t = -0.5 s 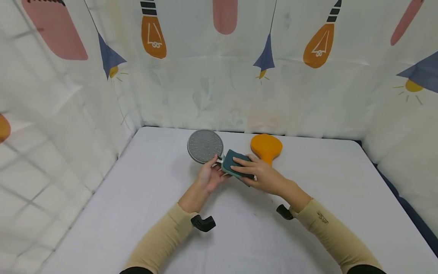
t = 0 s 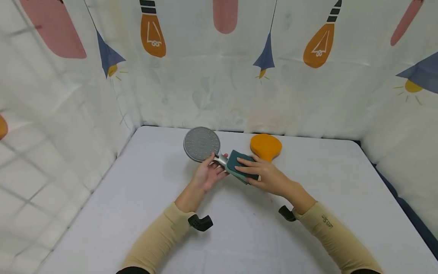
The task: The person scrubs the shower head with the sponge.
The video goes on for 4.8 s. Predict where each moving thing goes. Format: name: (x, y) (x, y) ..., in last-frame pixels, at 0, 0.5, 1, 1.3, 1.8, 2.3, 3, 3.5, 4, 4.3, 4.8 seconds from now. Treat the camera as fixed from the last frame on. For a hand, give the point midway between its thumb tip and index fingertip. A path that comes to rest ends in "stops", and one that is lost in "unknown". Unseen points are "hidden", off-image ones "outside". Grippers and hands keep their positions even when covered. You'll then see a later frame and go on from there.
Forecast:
left hand: (209, 154) (200, 151) (209, 155) (209, 155) (204, 152) (214, 158) (213, 157) (213, 158) (213, 155) (210, 152) (212, 151)
right hand: (235, 176) (235, 182) (228, 178) (233, 179) (234, 185) (227, 176) (231, 182) (241, 182) (240, 181) (237, 185) (230, 183)

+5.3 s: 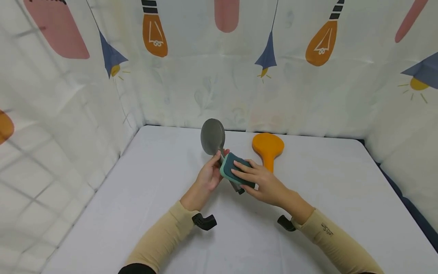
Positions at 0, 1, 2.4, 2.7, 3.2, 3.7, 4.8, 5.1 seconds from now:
gray shower head: (218, 150) (214, 148) (227, 153) (232, 155) (229, 154) (219, 153) (193, 147) (183, 147)
green scrub sponge: (237, 170) (245, 176) (241, 181) (242, 176) (241, 170) (241, 182) (270, 165) (275, 164)
left hand: (214, 151) (206, 146) (217, 150) (219, 152) (217, 151) (218, 156) (187, 148) (177, 149)
right hand: (231, 183) (240, 190) (239, 190) (240, 189) (237, 184) (238, 195) (265, 175) (270, 172)

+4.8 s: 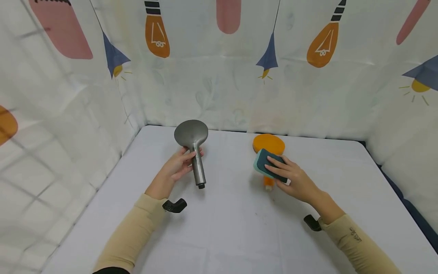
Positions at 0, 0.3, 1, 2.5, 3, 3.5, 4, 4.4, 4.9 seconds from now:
gray shower head: (194, 147) (184, 147) (165, 149) stops
green scrub sponge: (270, 165) (276, 165) (282, 163) (303, 155) (309, 152) (316, 151) (320, 152) stops
left hand: (188, 148) (178, 149) (156, 152) (159, 143) (204, 145) (248, 158) (256, 162) (261, 163) (260, 162)
right hand: (265, 175) (271, 173) (276, 171) (296, 161) (302, 157) (309, 155) (314, 154) (312, 151) (313, 149)

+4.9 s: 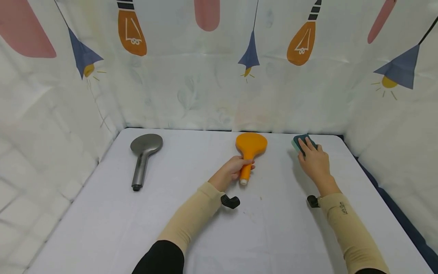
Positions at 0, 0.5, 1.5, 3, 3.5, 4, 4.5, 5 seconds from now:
orange shower head: (250, 153) (243, 149) (234, 154) (228, 159) (229, 161) (230, 162) (228, 160) (225, 157)
green scrub sponge: (304, 146) (299, 141) (253, 138) (238, 141) (243, 136) (223, 152) (247, 135) (244, 140)
left hand: (246, 161) (235, 159) (223, 166) (215, 169) (215, 171) (217, 172) (215, 170) (213, 167)
right hand: (296, 145) (290, 142) (245, 142) (228, 148) (234, 140) (214, 160) (237, 139) (236, 148)

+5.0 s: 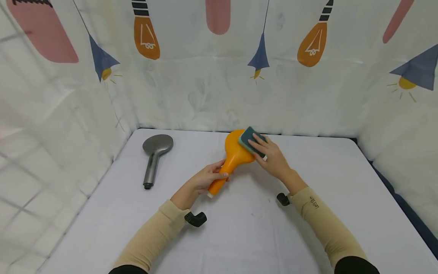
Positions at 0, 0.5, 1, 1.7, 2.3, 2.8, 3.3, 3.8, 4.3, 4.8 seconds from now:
orange shower head: (234, 158) (236, 155) (240, 161) (242, 162) (240, 163) (238, 159) (241, 159) (245, 163) (244, 160) (244, 156)
green scrub sponge: (253, 142) (242, 154) (262, 136) (261, 137) (246, 149) (252, 149) (266, 139) (243, 146) (240, 147) (239, 146)
left hand: (222, 168) (226, 165) (228, 170) (230, 172) (229, 170) (228, 168) (229, 169) (237, 173) (233, 171) (232, 168)
right hand: (245, 149) (237, 164) (253, 139) (251, 140) (238, 157) (244, 157) (258, 142) (236, 153) (232, 157) (229, 155)

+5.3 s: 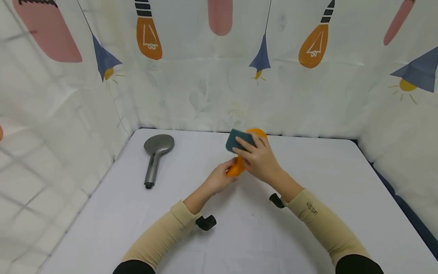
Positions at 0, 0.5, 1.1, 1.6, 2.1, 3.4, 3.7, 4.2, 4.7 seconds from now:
orange shower head: (244, 158) (243, 156) (238, 152) (233, 150) (232, 152) (231, 154) stops
green scrub sponge: (240, 142) (252, 133) (267, 134) (266, 140) (256, 145) (260, 144) (265, 143) (267, 145) (263, 147)
left hand: (232, 169) (230, 168) (225, 163) (225, 160) (225, 161) (221, 163) (222, 165) (221, 162) (224, 167)
right hand: (233, 152) (242, 141) (263, 133) (264, 136) (247, 154) (254, 154) (260, 154) (260, 153) (257, 156)

